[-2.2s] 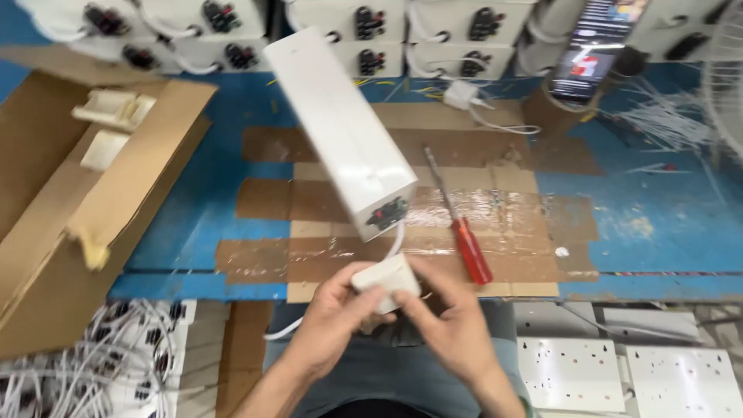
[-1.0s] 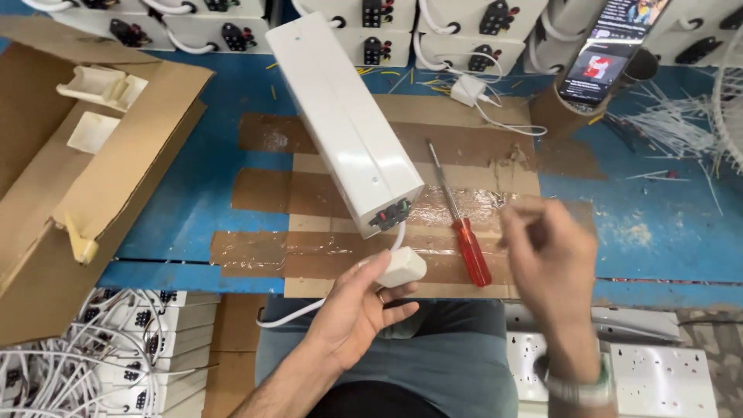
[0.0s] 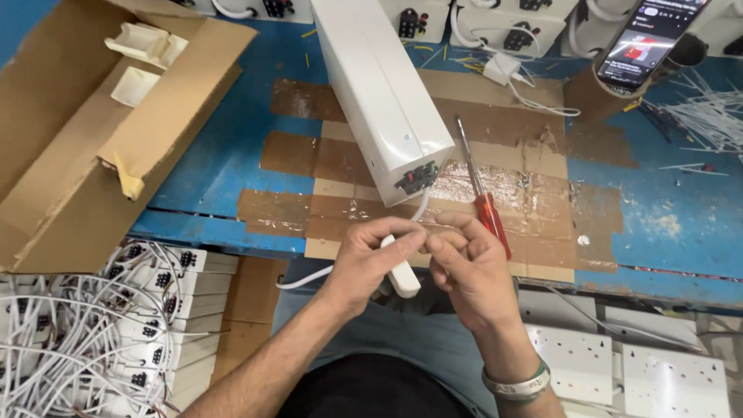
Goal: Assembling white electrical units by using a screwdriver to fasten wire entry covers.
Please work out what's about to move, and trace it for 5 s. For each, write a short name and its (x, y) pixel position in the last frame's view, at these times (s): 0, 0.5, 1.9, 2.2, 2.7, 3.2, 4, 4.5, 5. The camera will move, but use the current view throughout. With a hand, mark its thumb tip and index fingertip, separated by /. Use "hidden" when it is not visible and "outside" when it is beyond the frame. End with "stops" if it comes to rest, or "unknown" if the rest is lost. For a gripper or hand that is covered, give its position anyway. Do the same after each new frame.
white plastic cover: (402, 275) (391, 256) (352, 237) (367, 236) (368, 211) (398, 211) (442, 211) (432, 188) (425, 179)
red-handled screwdriver: (481, 193) (484, 169) (446, 271) (447, 288) (463, 286) (502, 291) (530, 311) (508, 282) (506, 266)
small metal screw: (425, 235) hidden (347, 202) (360, 203) (403, 187) (442, 193) (465, 215) (453, 192) hidden
left hand: (416, 239)/(425, 234) (384, 207)/(398, 219) (340, 199)/(349, 205) (352, 199)/(361, 208) (327, 185)/(360, 184) (362, 198)/(394, 195) (435, 218)/(427, 195) (435, 198)/(434, 190) (437, 180)/(429, 182)
right hand: (436, 241)/(437, 221) (496, 209)/(498, 203) (465, 314)/(477, 285) (474, 320)/(457, 319) (484, 320)/(463, 317) (525, 336)/(511, 326) (555, 357)/(548, 341) (530, 326)/(525, 307) (524, 309)/(517, 291)

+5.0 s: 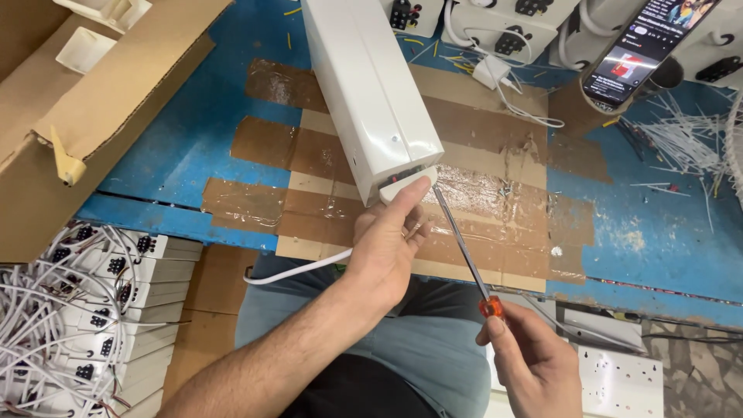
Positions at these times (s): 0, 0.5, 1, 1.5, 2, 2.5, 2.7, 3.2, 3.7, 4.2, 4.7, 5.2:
red-handled screwdriver: (477, 279) (484, 278) (474, 280) (514, 272) (490, 284) (496, 273) (492, 274) (492, 276) (507, 272) (496, 277) (500, 274) (488, 274)
left hand: (420, 189)/(410, 189) (403, 218)/(408, 195) outside outside outside outside outside outside outside outside outside outside
right hand: (492, 325)/(486, 306) (509, 321)/(505, 305) (495, 326)/(498, 310) (530, 317)/(535, 300) (517, 319)/(508, 313) (509, 316)/(519, 294) (523, 312)/(520, 295) (512, 321)/(498, 309) (512, 314)/(521, 295) (525, 310)/(507, 306) (524, 305)/(528, 294) (515, 301)/(490, 293)

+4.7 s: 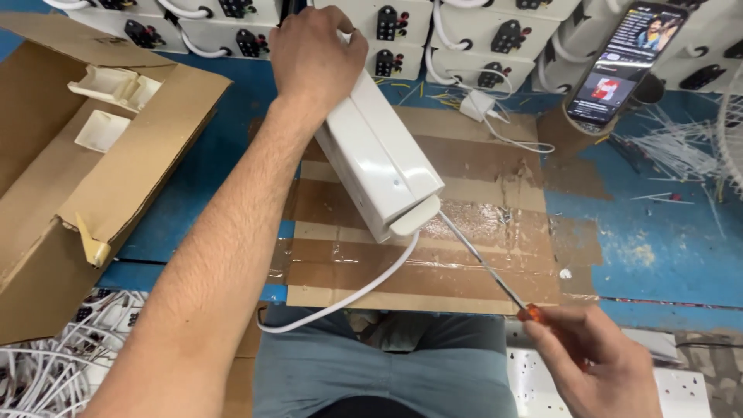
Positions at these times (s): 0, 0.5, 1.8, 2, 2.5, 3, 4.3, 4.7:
red-handled screwdriver: (509, 291) (495, 293) (499, 303) (500, 310) (504, 304) (513, 303) (453, 333) (465, 325)
small metal screw: hidden hidden hidden hidden hidden (416, 294) (367, 259) (407, 243)
left hand: (354, 37)/(344, 31) (353, 30)/(344, 34) (531, 195)/(535, 189) (520, 197)/(524, 195) (519, 195)/(521, 191) (405, 303)/(403, 297) (356, 255)/(369, 255) (377, 244)/(396, 243)
right hand: (536, 321)/(539, 308) (525, 319)/(500, 312) (505, 347)/(514, 323) (508, 352)/(513, 327) (510, 349)/(530, 313) (537, 352)/(543, 319) (480, 371)/(489, 337) (490, 366)/(483, 350)

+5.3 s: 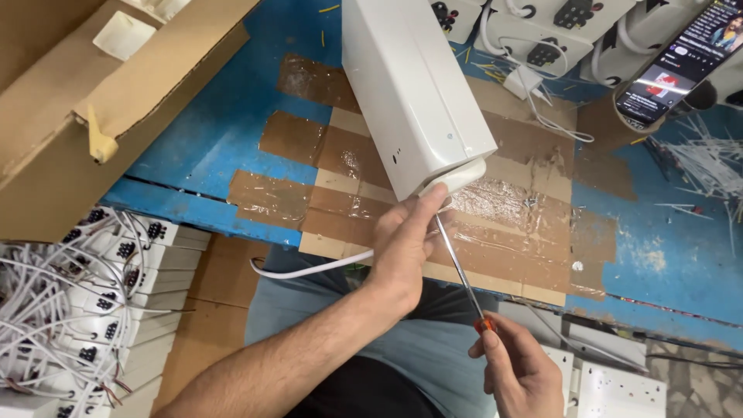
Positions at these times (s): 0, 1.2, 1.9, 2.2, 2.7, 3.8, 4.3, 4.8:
white plastic cover: (457, 178) (458, 192) (476, 185) stops
red-handled screwdriver: (474, 301) (488, 308) (487, 305) (489, 294) (468, 298) (488, 289) (500, 291) (481, 297)
left hand: (435, 195)/(446, 195) (434, 209)/(438, 206) (444, 228)/(440, 218) (438, 3)/outside (455, 12)/(432, 6) outside outside outside
right hand: (488, 338)/(484, 318) (512, 334)/(504, 329) (498, 333)/(505, 328) (495, 329)/(514, 312) (504, 322)/(490, 325) (515, 315)/(501, 309) (511, 327)/(514, 318) (513, 318)/(496, 314)

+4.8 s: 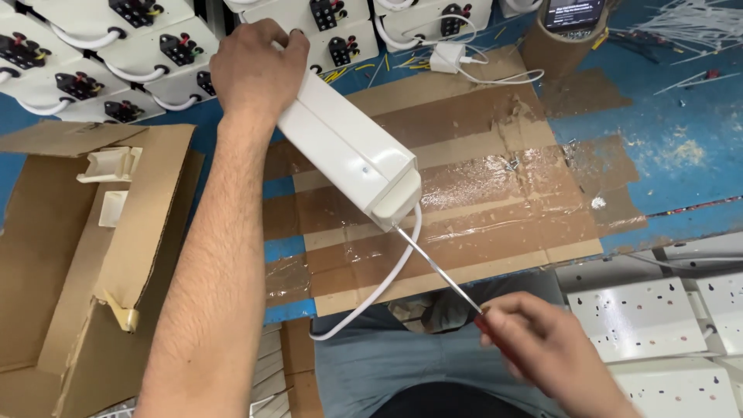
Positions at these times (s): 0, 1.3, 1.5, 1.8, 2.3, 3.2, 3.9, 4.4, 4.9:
red-handled screwdriver: (467, 297) (477, 298) (469, 292) (469, 299) (461, 290) (473, 283) (502, 284) (515, 241) (517, 241)
right hand: (503, 308)/(496, 304) (502, 305)/(494, 313) (493, 334)/(499, 318) (497, 307)/(487, 330) (487, 305)/(476, 315) (499, 305)/(489, 292) (529, 326)/(521, 293) (540, 283)/(542, 240) (540, 271)/(547, 246)

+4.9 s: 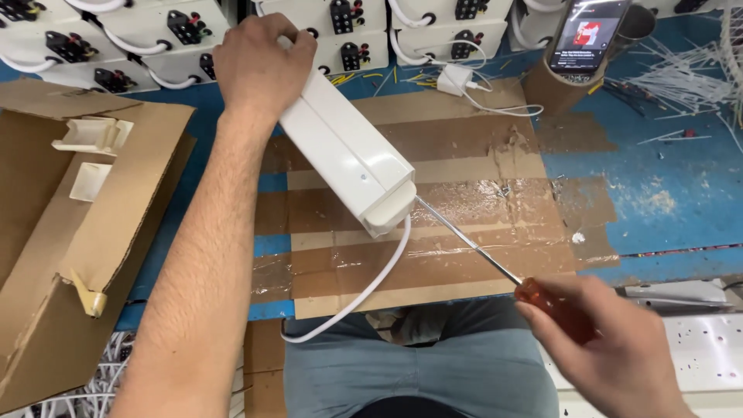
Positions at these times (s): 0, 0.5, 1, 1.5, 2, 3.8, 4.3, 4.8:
red-handled screwdriver: (505, 272) (501, 268) (495, 271) (502, 267) (506, 266) (436, 299) (438, 297) (429, 291)
right hand: (525, 304)/(533, 280) (514, 312)/(519, 288) (525, 297)/(524, 284) (533, 287)/(525, 287) (533, 289)/(520, 290) (452, 334)/(453, 305) (464, 318)/(462, 312) (457, 312)/(446, 326)

